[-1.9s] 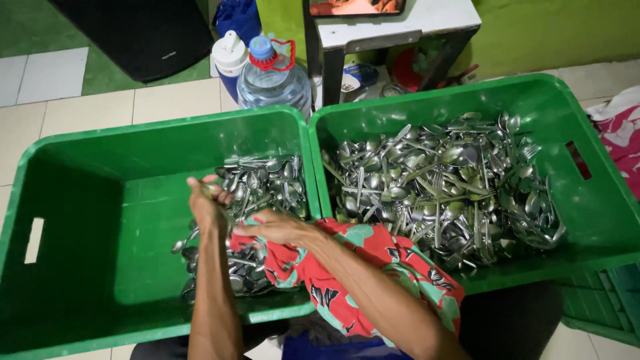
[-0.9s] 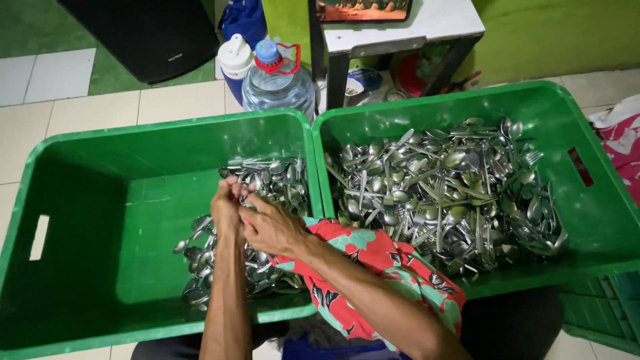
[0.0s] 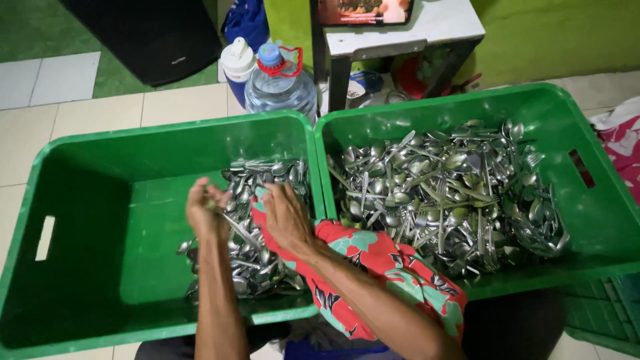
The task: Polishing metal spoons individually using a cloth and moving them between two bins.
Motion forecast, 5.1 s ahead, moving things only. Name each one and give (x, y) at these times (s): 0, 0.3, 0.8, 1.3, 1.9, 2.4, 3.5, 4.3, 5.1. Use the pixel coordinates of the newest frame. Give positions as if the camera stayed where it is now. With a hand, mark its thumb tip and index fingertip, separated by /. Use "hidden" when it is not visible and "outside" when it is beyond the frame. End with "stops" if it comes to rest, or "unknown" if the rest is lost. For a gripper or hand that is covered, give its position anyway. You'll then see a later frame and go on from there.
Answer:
metal spoon: (232, 221) (239, 197) (230, 212) (222, 228) (253, 197) (269, 237) (214, 208) (257, 224) hidden
left hand: (197, 185)/(204, 178) (223, 186)/(229, 180) (163, 205)/(176, 203) (186, 185)/(208, 176) (243, 184)/(255, 172) (250, 182)/(252, 161) (185, 185)/(196, 179) (241, 179)/(252, 169) (175, 211)/(173, 209)
right hand: (266, 198)/(264, 189) (240, 221)/(227, 205) (248, 236)/(244, 229) (258, 203)/(252, 195) (249, 217)/(245, 214) (264, 193)/(258, 187) (272, 191)/(271, 211) (248, 208)/(249, 197) (244, 249)/(246, 240)

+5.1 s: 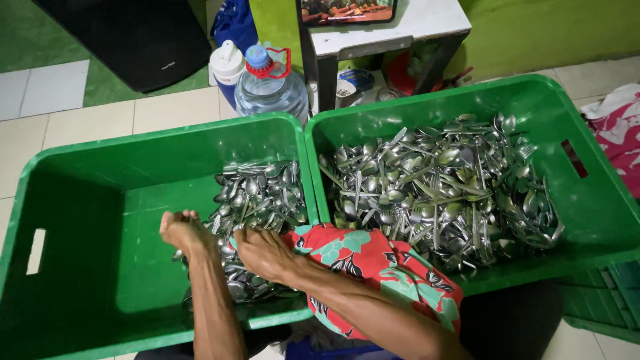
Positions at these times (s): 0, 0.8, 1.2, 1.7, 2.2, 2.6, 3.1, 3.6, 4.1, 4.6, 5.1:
red floral cloth: (360, 268) (362, 272) (365, 272) (351, 272) (364, 273) (346, 271) (326, 271) (327, 268) (325, 268) stops
metal spoon: hidden hidden (235, 222) (207, 228) (340, 164) hidden hidden hidden hidden hidden hidden
left hand: (172, 218)/(171, 216) (215, 183)/(256, 172) (201, 191)/(224, 184) (157, 199)/(183, 199) (265, 171)/(255, 153) (252, 203)/(261, 212) (232, 219)/(236, 200) (234, 216)/(237, 206) (215, 209)/(198, 199) (224, 215)/(229, 209) (218, 227)/(224, 215)
right hand: (242, 254)/(244, 244) (241, 211)/(237, 197) (246, 222)/(245, 217) (235, 244)/(244, 250) (251, 248)/(251, 246) (261, 198)/(261, 193) (259, 201)/(260, 199) (270, 198)/(267, 177) (263, 197)/(259, 184) (272, 176)/(272, 184) (280, 180)/(282, 169)

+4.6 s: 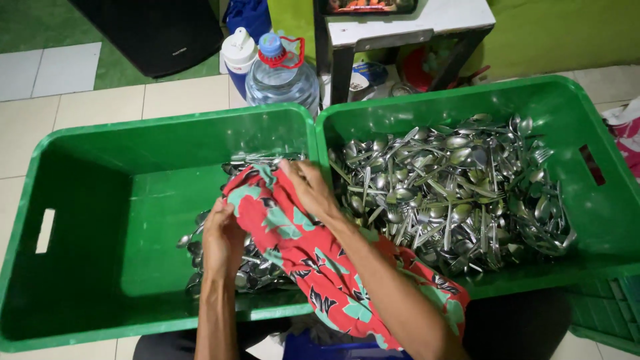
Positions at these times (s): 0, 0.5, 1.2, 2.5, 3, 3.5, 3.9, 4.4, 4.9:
red floral cloth: (328, 262) (329, 262) (328, 262) (334, 255) (338, 254) (335, 246) stops
left hand: (234, 204)/(239, 198) (226, 216)/(232, 203) (244, 180)/(244, 172) (272, 197)/(273, 194) (247, 197)/(248, 201) (250, 178)/(250, 181) (257, 180)/(255, 189) (241, 230)/(239, 223) (288, 225)/(279, 221)
right hand: (283, 166)/(283, 175) (291, 171)/(294, 160) (276, 192)/(282, 190) (293, 170)/(296, 174) (294, 167)/(298, 169) (304, 161)/(307, 160) (291, 166)/(294, 164) (298, 165)/(300, 164) (290, 166)/(296, 168)

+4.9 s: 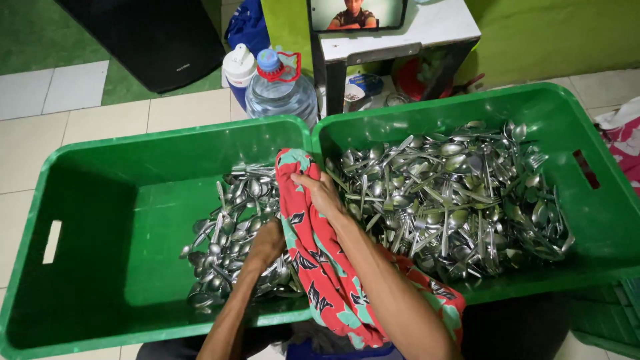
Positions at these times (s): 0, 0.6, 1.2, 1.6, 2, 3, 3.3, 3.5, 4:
red floral cloth: (332, 258) (342, 267) (357, 262) (357, 264) (361, 264) (337, 264) (337, 263) (347, 264) (349, 264)
metal spoon: hidden (242, 200) (254, 208) (254, 211) (262, 210) (249, 223) (252, 228) (227, 221) (250, 218)
left hand: (289, 235)/(281, 231) (236, 219)/(244, 225) (244, 224)/(253, 230) (246, 227)/(253, 234) (251, 229)/(255, 238) (228, 243)/(238, 257) (232, 248)/(240, 256) (209, 248)/(224, 254) (237, 245)/(249, 254)
right hand: (289, 177)/(295, 179) (274, 197)/(270, 174) (272, 202)/(264, 184) (272, 204)/(262, 187) (278, 198)/(273, 179) (283, 188)/(288, 194) (281, 192)/(271, 181) (284, 182)/(271, 169) (280, 188)/(272, 177)

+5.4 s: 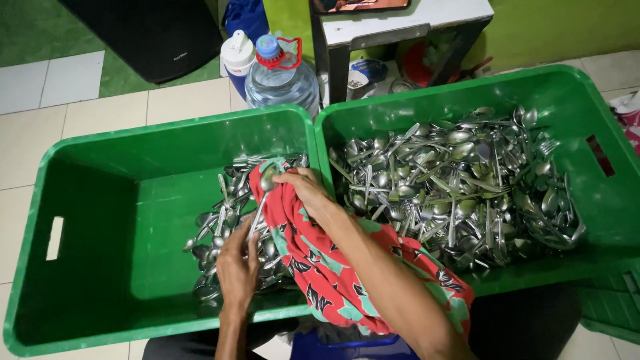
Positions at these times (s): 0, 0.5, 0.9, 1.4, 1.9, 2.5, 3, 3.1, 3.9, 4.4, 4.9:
red floral cloth: (338, 258) (351, 260) (366, 259) (366, 259) (367, 256) (341, 259) (344, 258) (342, 259) (347, 262) stops
metal spoon: (261, 203) (248, 202) (234, 222) (234, 235) (209, 223) (268, 209) (266, 194) (267, 195) (247, 201) (238, 201) (233, 201)
left hand: (256, 236)/(249, 217) (235, 238)/(246, 253) (232, 237)/(247, 250) (206, 250)/(199, 279) (177, 213)/(184, 237) (260, 232)/(257, 243) (280, 244)/(267, 231) (265, 231)/(248, 209) (258, 214)/(261, 208) (240, 207)/(251, 203) (250, 200)/(251, 209)
right hand: (273, 179)/(286, 181) (268, 170)/(280, 166) (232, 233)/(217, 211) (266, 191)/(249, 182) (251, 221)/(237, 223) (281, 164)/(278, 167) (258, 188)/(272, 199) (258, 185)/(280, 197) (258, 198)/(263, 223) (250, 194)/(243, 214) (246, 221)/(266, 224)

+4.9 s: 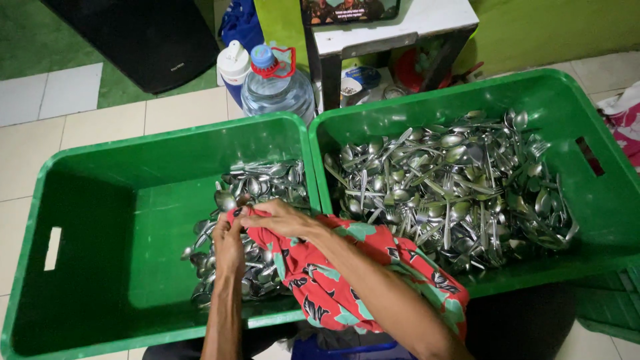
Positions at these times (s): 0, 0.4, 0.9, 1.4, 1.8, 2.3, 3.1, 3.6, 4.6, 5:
red floral cloth: (345, 268) (350, 269) (361, 274) (357, 273) (359, 275) (355, 271) (360, 270) (360, 269) (345, 269) (352, 266)
metal spoon: (230, 208) (231, 213) (188, 250) (248, 212) (231, 238) (245, 222) (277, 226) (242, 217) (264, 231) (220, 223)
left hand: (246, 207)/(248, 216) (208, 188)/(222, 202) (128, 215)/(140, 221) (220, 194)/(230, 186) (190, 201)/(196, 194) (226, 191)/(235, 179) (255, 187)/(276, 184) (200, 189)/(226, 184) (245, 183)/(262, 193) (164, 199)/(184, 197)
right hand: (243, 227)/(263, 231) (243, 230)/(259, 240) (254, 230)/(241, 230) (255, 233)/(250, 215) (249, 258)/(265, 261) (267, 202)/(261, 183) (269, 192)/(266, 176) (255, 236)/(252, 231) (265, 201)/(262, 202) (250, 242)/(264, 249)

